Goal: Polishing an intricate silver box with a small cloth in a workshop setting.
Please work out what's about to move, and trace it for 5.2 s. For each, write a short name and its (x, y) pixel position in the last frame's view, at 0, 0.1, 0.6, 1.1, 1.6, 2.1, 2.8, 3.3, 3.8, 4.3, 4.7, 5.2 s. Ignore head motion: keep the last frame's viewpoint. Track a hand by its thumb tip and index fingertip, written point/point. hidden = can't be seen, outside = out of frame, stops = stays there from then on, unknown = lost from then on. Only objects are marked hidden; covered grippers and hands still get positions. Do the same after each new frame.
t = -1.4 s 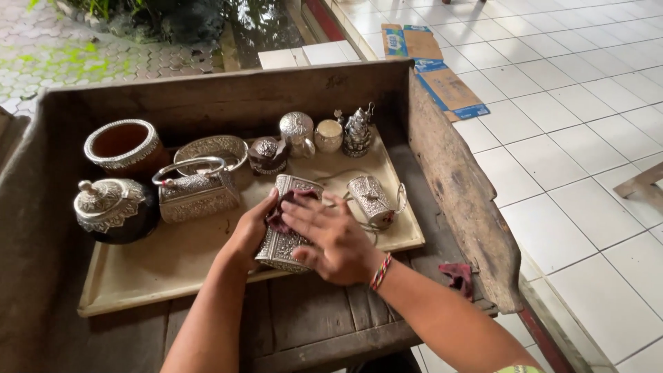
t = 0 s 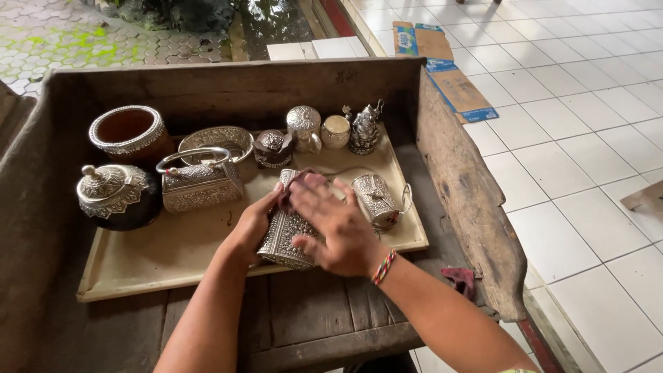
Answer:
small maroon polishing cloth: (293, 194) (289, 197) (297, 179) (291, 197) (300, 185) (293, 198) (298, 185) (297, 189) (291, 196) (290, 200) (281, 224) (287, 182)
left hand: (276, 185)/(293, 204) (284, 183)/(295, 203) (282, 185)/(296, 198) (281, 186)/(298, 201) (283, 178)/(302, 195) (281, 173)/(296, 184) (285, 177)/(305, 192) (289, 178)/(305, 196) (283, 176)/(302, 191) (281, 171)/(291, 185) (279, 181)/(300, 196) (262, 166)/(278, 174)
right hand: (291, 241)/(287, 197) (292, 245)/(282, 204) (300, 218)/(298, 183) (294, 250)/(283, 204) (305, 222)/(302, 184) (296, 242)/(288, 202) (303, 221)/(298, 185) (301, 242)/(289, 196) (302, 233)/(290, 192) (294, 256)/(280, 208) (295, 264)/(275, 232) (293, 220)/(285, 183)

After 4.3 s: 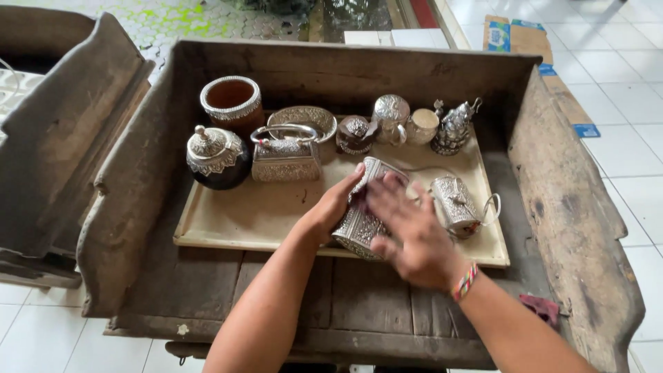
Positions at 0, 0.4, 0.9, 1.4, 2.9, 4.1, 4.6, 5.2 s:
large engraved silver box: (369, 209) (370, 205) (366, 206) (374, 199) (374, 218) (345, 194) (351, 197) (342, 196)
small maroon polishing cloth: (374, 191) (361, 212) (373, 172) (353, 223) (360, 225) (369, 215) (363, 218) (372, 208)
left hand: (370, 160)/(368, 175) (363, 169)/(376, 188) (355, 152)/(359, 162) (345, 154)/(379, 176) (364, 182)/(387, 198) (322, 164)/(363, 171) (324, 168)/(366, 175) (320, 161)/(353, 164)
right hand: (369, 247)/(361, 196) (369, 255)/(354, 220) (373, 210)/(370, 172) (361, 262)/(347, 223) (373, 282)/(362, 216) (352, 257)/(354, 230) (351, 255)/(348, 236) (369, 239)/(375, 212)

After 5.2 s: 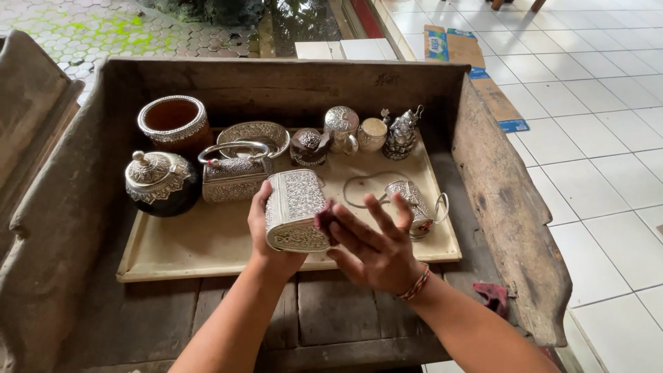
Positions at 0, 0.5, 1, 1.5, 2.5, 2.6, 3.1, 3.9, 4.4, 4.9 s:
large engraved silver box: (297, 210) (303, 212) (310, 211) (304, 212) (316, 212) (312, 211) (307, 209) (330, 234) (335, 244) (342, 244)
small maroon polishing cloth: (327, 220) (328, 225) (323, 226) (330, 226) (326, 229) (326, 226) (328, 234) (316, 223) (332, 200) (344, 205)
left hand: (271, 178)/(305, 177) (271, 173)/(306, 183) (283, 182)/(319, 190) (275, 181)/(304, 181) (291, 182)/(321, 190) (287, 180)/(321, 188) (280, 176)/(312, 185) (306, 189)/(348, 202) (326, 186)/(353, 193) (331, 204)/(338, 195)
right hand: (328, 251)/(330, 224) (319, 263)/(316, 240) (310, 267)/(302, 242) (325, 256)/(324, 234) (314, 271)/(308, 243) (322, 264)/(320, 235) (319, 276)/(315, 251) (356, 268)/(320, 224) (345, 244)/(331, 195) (350, 266)/(342, 197)

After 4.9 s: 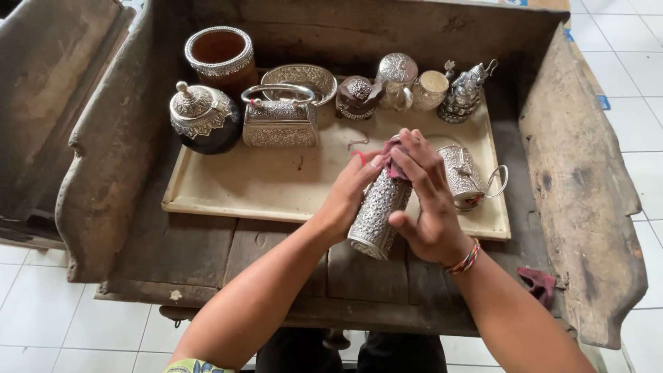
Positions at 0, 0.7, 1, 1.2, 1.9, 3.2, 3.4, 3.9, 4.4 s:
large engraved silver box: (382, 204) (384, 207) (383, 192) (378, 177) (386, 208) (404, 148) (410, 150) (414, 197) (422, 186)
small maroon polishing cloth: (396, 161) (401, 166) (381, 195) (384, 196) (395, 201) (409, 139) (415, 140) (404, 195) (381, 180)
left hand: (377, 160)/(384, 152) (392, 168)/(404, 140) (374, 154)/(384, 131) (365, 148)/(371, 129) (379, 160)/(391, 135) (379, 166)/(308, 109) (361, 185)/(276, 114) (401, 200)/(408, 176) (387, 190)/(389, 158)
right hand: (393, 227)/(394, 152) (399, 216)/(391, 156) (385, 229)/(367, 192) (355, 290)/(344, 234) (386, 256)/(376, 204) (408, 182)/(430, 155) (415, 183)/(439, 154) (424, 218)/(432, 176) (456, 194)/(469, 151)

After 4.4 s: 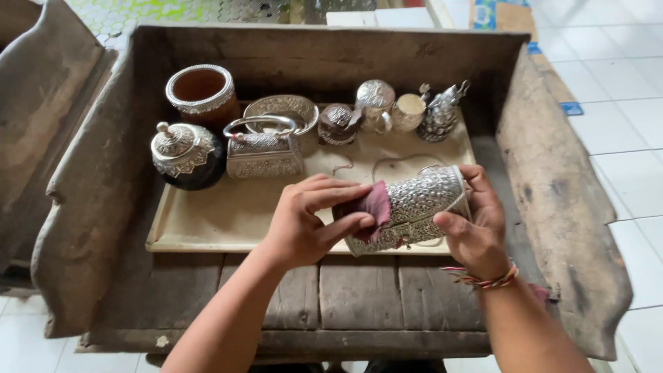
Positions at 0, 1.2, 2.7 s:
large engraved silver box: (407, 209) (410, 235) (400, 250)
small maroon polishing cloth: (365, 209) (391, 232) (388, 231)
left hand: (371, 218)/(370, 187) (397, 236)/(389, 211) (396, 236)/(397, 227)
right hand: (440, 215)/(450, 172) (459, 198)/(443, 179) (440, 194)/(421, 177)

